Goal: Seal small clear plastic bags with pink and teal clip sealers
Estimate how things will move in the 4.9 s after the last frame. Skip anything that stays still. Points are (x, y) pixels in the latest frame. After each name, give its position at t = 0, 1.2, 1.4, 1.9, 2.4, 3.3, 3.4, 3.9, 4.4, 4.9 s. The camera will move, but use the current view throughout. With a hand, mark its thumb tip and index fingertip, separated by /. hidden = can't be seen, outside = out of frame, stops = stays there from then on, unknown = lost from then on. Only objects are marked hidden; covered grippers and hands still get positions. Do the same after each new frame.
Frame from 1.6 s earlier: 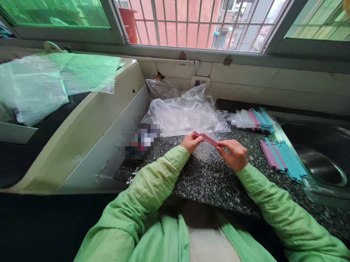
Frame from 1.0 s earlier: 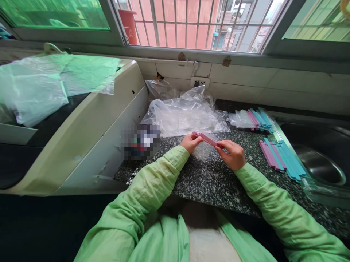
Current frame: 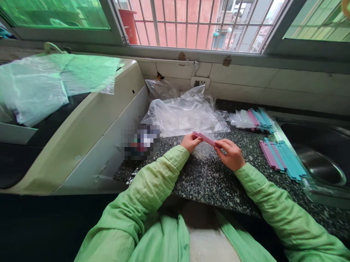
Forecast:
pink clip sealer: (207, 139) (207, 140) (207, 141) (206, 141) (211, 149) (210, 149) (210, 149) (210, 149) (211, 147) (212, 146)
small clear plastic bag: (203, 150) (203, 150) (203, 151) (200, 151) (203, 156) (203, 156) (203, 156) (203, 156) (205, 156) (208, 156)
left hand: (207, 137)/(203, 140) (208, 139)/(202, 141) (206, 136)/(201, 139) (204, 132)/(198, 138) (211, 142)/(204, 144) (211, 144)/(206, 145) stops
right hand: (216, 147)/(213, 142) (216, 148)/(213, 145) (216, 148)/(213, 145) (214, 150)/(211, 147) (212, 151)/(211, 148) (211, 153)/(212, 154) (211, 153)/(212, 154) (211, 152)/(213, 153) (212, 150)/(214, 152) (215, 149)/(216, 150)

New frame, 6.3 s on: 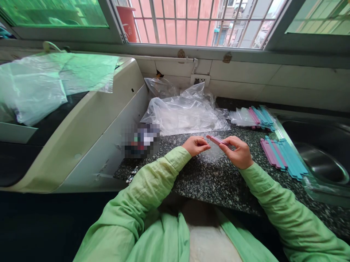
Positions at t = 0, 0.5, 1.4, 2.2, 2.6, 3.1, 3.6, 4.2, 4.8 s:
pink clip sealer: (217, 141) (217, 141) (222, 139) (224, 137) (223, 137) (224, 137) (214, 145) (218, 139) (218, 138)
small clear plastic bag: (213, 151) (214, 150) (218, 147) (219, 146) (218, 147) (219, 147) (211, 155) (213, 148) (213, 148)
left hand: (213, 148)/(209, 150) (214, 147)/(208, 150) (210, 149)/(207, 152) (211, 147)/(205, 151) (213, 150)/(205, 152) (212, 151)/(206, 153) (214, 146)/(206, 147) (209, 138)/(204, 141) (209, 137)/(205, 140)
right hand: (219, 144)/(221, 147) (220, 143)/(223, 145) (225, 141)/(227, 143) (227, 139)/(228, 140) (226, 140)/(228, 142) (227, 140)/(228, 142) (217, 148)/(219, 150) (219, 145)/(221, 144) (218, 145)/(219, 143)

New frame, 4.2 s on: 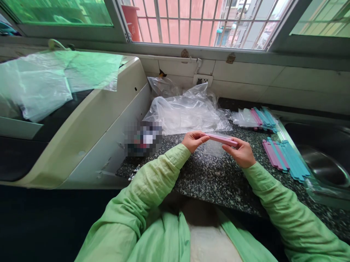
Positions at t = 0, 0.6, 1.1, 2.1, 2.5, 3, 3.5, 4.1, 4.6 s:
pink clip sealer: (220, 139) (220, 138) (218, 135) (213, 129) (213, 129) (220, 136) (256, 119) (258, 117) (257, 116)
small clear plastic bag: (215, 148) (215, 148) (213, 146) (210, 140) (210, 141) (219, 147) (254, 122) (250, 117) hidden
left hand: (212, 137)/(206, 141) (212, 137)/(207, 140) (209, 134)/(205, 138) (205, 130)/(201, 132) (204, 129)/(201, 131) (215, 134)/(209, 135) (258, 116)/(248, 120) (250, 121)/(246, 123) (223, 129)/(222, 128)
right hand: (222, 146)/(223, 144) (220, 145)/(221, 143) (220, 146)/(221, 147) (218, 146)/(219, 148) (217, 145)/(219, 149) (230, 144)/(231, 137) (265, 126)/(266, 128) (262, 120)/(264, 121) (237, 112)/(236, 112)

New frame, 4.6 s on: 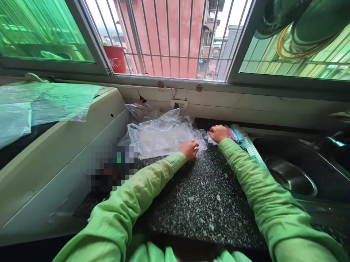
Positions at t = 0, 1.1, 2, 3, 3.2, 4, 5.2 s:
small clear plastic bag: (203, 140) (195, 156) (180, 169) (181, 169) (181, 169) (181, 169) (175, 170)
left hand: (198, 149)/(198, 147) (189, 154)/(187, 158) (173, 160)/(174, 162) (173, 161)/(173, 163) (173, 161)/(173, 163) (173, 162)/(173, 164) (170, 159)/(169, 162)
right hand: (210, 132)/(210, 131) (200, 148)/(201, 149) (188, 164)/(189, 163) (190, 164)/(191, 165) (189, 164)/(191, 164) (188, 167)/(191, 169) (186, 169)/(187, 167)

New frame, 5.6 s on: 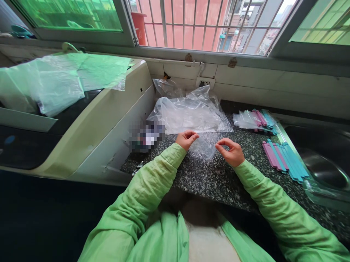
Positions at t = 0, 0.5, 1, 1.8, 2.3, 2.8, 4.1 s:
small clear plastic bag: (204, 146) (205, 144) (205, 143) (205, 146) (204, 146) (205, 148) (207, 153)
left hand: (201, 135)/(198, 137) (198, 133)/(196, 136) (198, 132)/(195, 136) (201, 135)/(198, 138) (202, 136)/(198, 139) (203, 138)/(199, 141) (205, 142)/(202, 145)

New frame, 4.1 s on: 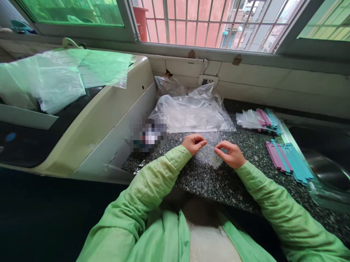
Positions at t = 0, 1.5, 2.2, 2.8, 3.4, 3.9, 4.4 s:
small clear plastic bag: (210, 153) (215, 148) (217, 153) (210, 151) (208, 156) (205, 156) (204, 158)
right hand: (215, 149)/(216, 152) (223, 142)/(223, 144) (221, 144)/(221, 147) (219, 146)/(220, 148) (218, 145)/(218, 147) (216, 148)/(217, 151) (215, 149)/(215, 151)

